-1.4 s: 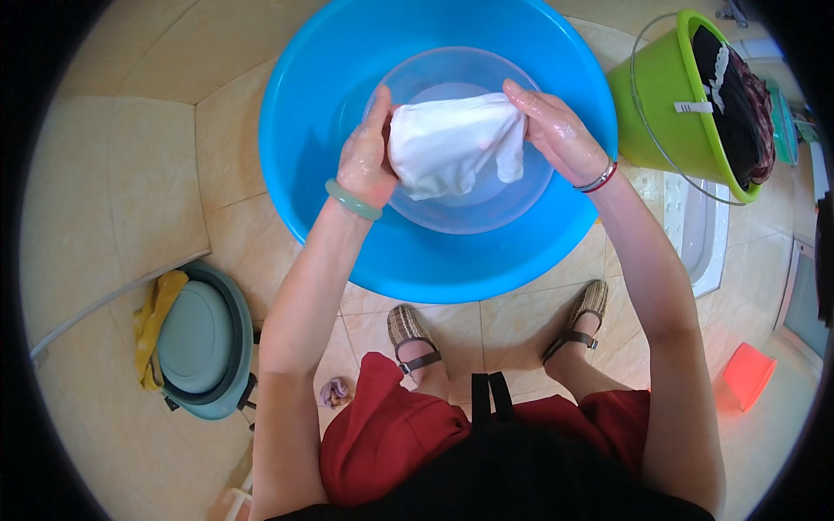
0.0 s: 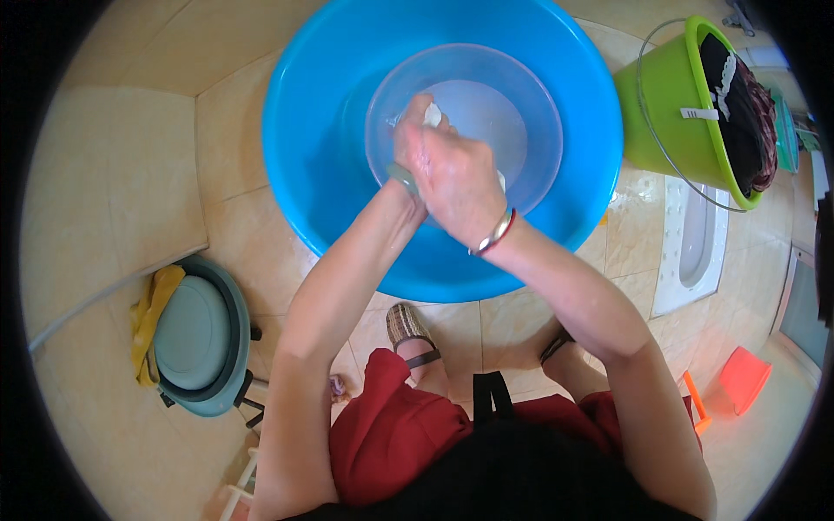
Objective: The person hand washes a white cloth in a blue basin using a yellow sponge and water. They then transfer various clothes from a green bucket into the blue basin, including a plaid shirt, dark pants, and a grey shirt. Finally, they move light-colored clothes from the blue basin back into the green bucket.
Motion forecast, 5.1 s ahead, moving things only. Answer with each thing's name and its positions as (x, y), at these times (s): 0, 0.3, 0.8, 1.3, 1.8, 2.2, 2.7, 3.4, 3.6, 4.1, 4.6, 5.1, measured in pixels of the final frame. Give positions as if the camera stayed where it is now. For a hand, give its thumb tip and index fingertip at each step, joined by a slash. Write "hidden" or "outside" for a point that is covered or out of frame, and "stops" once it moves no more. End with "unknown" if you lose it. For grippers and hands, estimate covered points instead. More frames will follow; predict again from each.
white cloth: (435, 117) (519, 158) (487, 134) (467, 139) (470, 132) (474, 164) (467, 145) (477, 121) (487, 115) (504, 111) (512, 134) (526, 149)
left hand: (433, 111)/(455, 111) (454, 102)/(482, 109) (411, 88)/(450, 93) (455, 120)/(484, 104) (440, 94)/(461, 98) (445, 109)/(468, 117) (409, 104)/(451, 104) (423, 95)/(464, 89) (473, 117)/(498, 104) (477, 97)/(508, 89) (490, 110)/(519, 95) (505, 136)/(534, 114)
right hand: (411, 141)/(418, 151) (435, 120)/(443, 127) (521, 87)/(498, 86) (446, 216)/(423, 188) (513, 102)/(506, 107) (449, 111)/(456, 115) (505, 86)/(494, 100) (508, 117)/(518, 97) (495, 136)/(500, 120) (484, 188)/(490, 162) (611, 210)/(613, 198) (595, 218)/(591, 194)

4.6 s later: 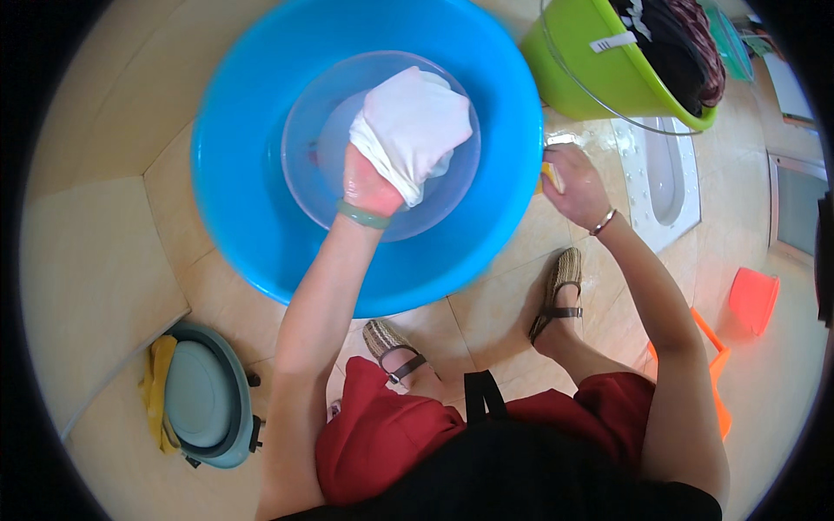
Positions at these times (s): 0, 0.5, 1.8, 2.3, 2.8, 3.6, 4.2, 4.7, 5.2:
white cloth: (412, 130) (426, 142) (381, 151) (356, 139) (380, 154) (505, 147) (523, 156) (514, 156) (481, 144)
yellow soap bar: (547, 176) hidden (413, 93) (380, 141) (401, 103) (568, 121) (543, 149) (529, 165) (532, 169)
left hand: (381, 116)/(409, 89) (398, 137)/(425, 104) (359, 118)/(399, 94) (351, 130)/(384, 110) (362, 127)/(400, 106) (519, 119)/(549, 117) (540, 141)/(554, 146) (512, 121)/(541, 130) (459, 105)/(504, 110)
right hand: (547, 172)/(546, 159) (541, 183)/(530, 159) (398, 116)/(410, 78) (368, 146)/(381, 118) (390, 112)/(408, 92) (554, 112)/(568, 99) (509, 163)/(537, 157) (521, 175)/(535, 158) (518, 166)/(546, 166)

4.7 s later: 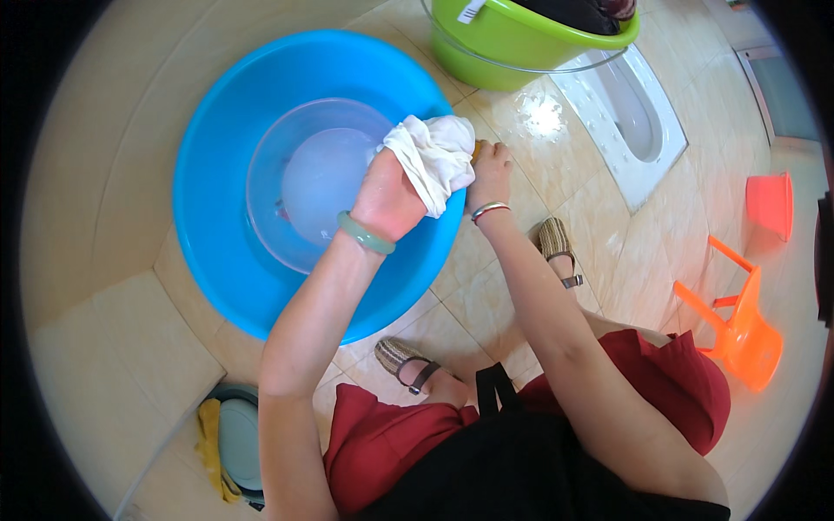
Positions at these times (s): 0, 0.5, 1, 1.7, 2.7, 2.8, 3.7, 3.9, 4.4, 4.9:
white cloth: (433, 156) (394, 159) (351, 165) (308, 204) (346, 210) (339, 184) (313, 229) (351, 227) (312, 188) (341, 209)
yellow soap bar: (477, 152) (482, 155) (462, 173) stops
left hand: (417, 125)/(450, 121) (360, 133)/(404, 119) (309, 143)/(352, 120) (280, 186)/(308, 170) (310, 183)/(327, 174) (293, 186)/(314, 177) (297, 196)/(314, 192) (305, 187)/(325, 176) (295, 185)/(310, 182) (307, 180)/(321, 181)
right hand: (472, 164)/(480, 144) (467, 157)/(496, 146) (412, 93)/(421, 93) (275, 190)/(289, 189) (292, 156)/(312, 169) (281, 211)/(298, 214) (280, 199)/(301, 208) (295, 177)/(308, 183) (271, 223)/(293, 227) (296, 170)/(316, 174)

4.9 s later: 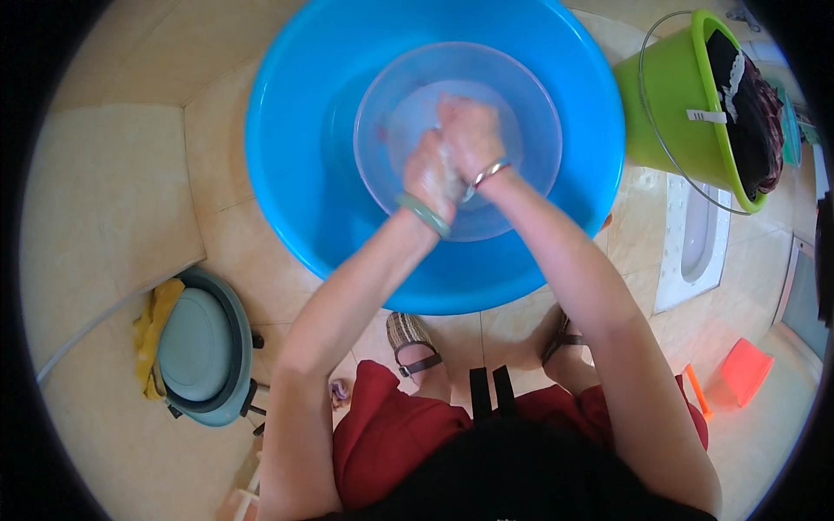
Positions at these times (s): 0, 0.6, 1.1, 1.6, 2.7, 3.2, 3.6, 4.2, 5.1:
white cloth: (453, 172) (450, 140) (446, 191) (467, 159) (456, 148) (460, 168) (447, 161) (441, 135) (417, 169)
left hand: (435, 122)/(450, 133) (422, 126)/(446, 128) (431, 127)/(451, 130) (434, 126)/(455, 127) (426, 121)/(440, 123) (430, 108)/(460, 121) (430, 124)/(451, 126) (425, 121)/(451, 127) (419, 131)/(444, 135)
right hand: (434, 105)/(446, 123) (407, 131)/(421, 150) (416, 120)/(426, 136) (470, 99)/(467, 111) (479, 108)/(474, 108) (429, 115)/(441, 121) (432, 105)/(442, 119) (412, 139)/(425, 154) (418, 143)/(426, 154)

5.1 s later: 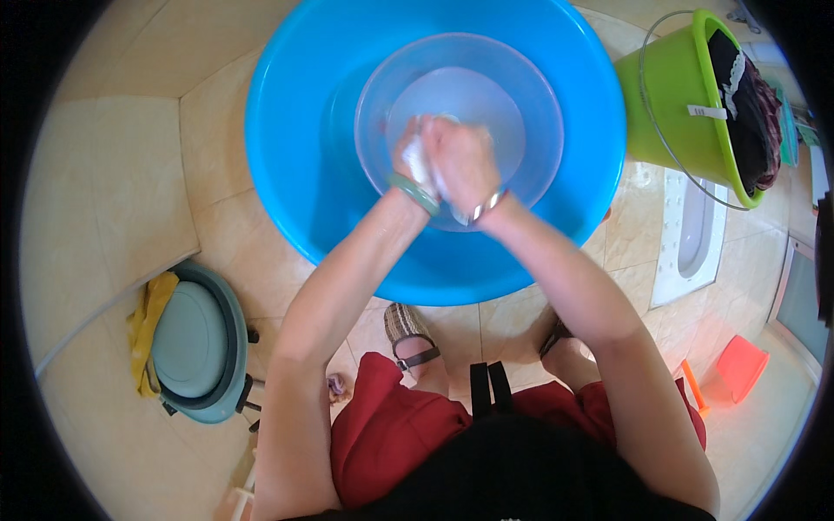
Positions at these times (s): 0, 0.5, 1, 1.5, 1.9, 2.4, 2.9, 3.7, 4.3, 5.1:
white cloth: (425, 156) (470, 161) (441, 138) (433, 132) (423, 124) (427, 162) (428, 127) (402, 152) (423, 113) (430, 117)
left hand: (428, 119)/(453, 124) (426, 119)/(458, 126) (409, 123)/(404, 123) (423, 120)/(409, 114) (420, 102)/(450, 109) (417, 114)/(437, 113) (416, 117)/(398, 116) (409, 110)/(430, 105) (401, 109)/(397, 110) (407, 90)/(423, 114)
right hand: (428, 130)/(435, 142) (473, 96)/(475, 112) (470, 128)/(479, 98) (457, 130)/(452, 112) (388, 180)/(396, 169) (411, 119)/(419, 126) (452, 130)/(448, 106) (376, 143)/(389, 123) (453, 128)/(448, 107) (374, 147)/(386, 145)

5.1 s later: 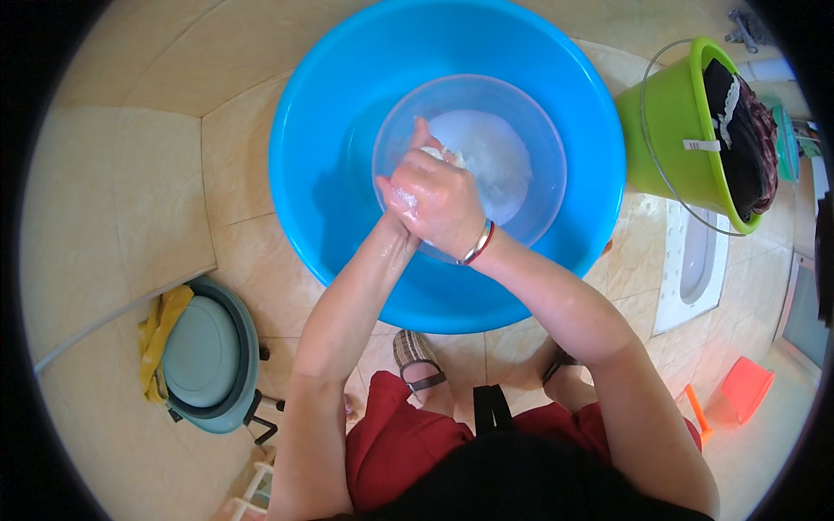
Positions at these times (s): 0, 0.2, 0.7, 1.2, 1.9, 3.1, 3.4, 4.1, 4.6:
white cloth: (443, 158) (448, 178) (478, 193) (481, 208) (383, 150) (638, 277) (686, 265) (694, 281) (696, 299)
translucent pink basin: (469, 169) (469, 169) (469, 169) (469, 169) (469, 167) (655, 306) (687, 314) (719, 294) (724, 298)
left hand: (422, 131)/(437, 153) (425, 133)/(438, 147) (483, 152)/(504, 158) (489, 152)/(503, 177) (388, 153)/(375, 141) (652, 287)/(645, 252) (693, 271)/(688, 256) (706, 278)/(700, 279) (707, 296)/(702, 301)
right hand: (391, 185)/(402, 184) (452, 141)/(458, 140) (474, 140)/(455, 124) (465, 124)/(449, 136) (540, 163)/(551, 142) (691, 337)/(690, 307) (706, 353)/(708, 330) (740, 311)/(740, 297) (747, 292)/(747, 286)

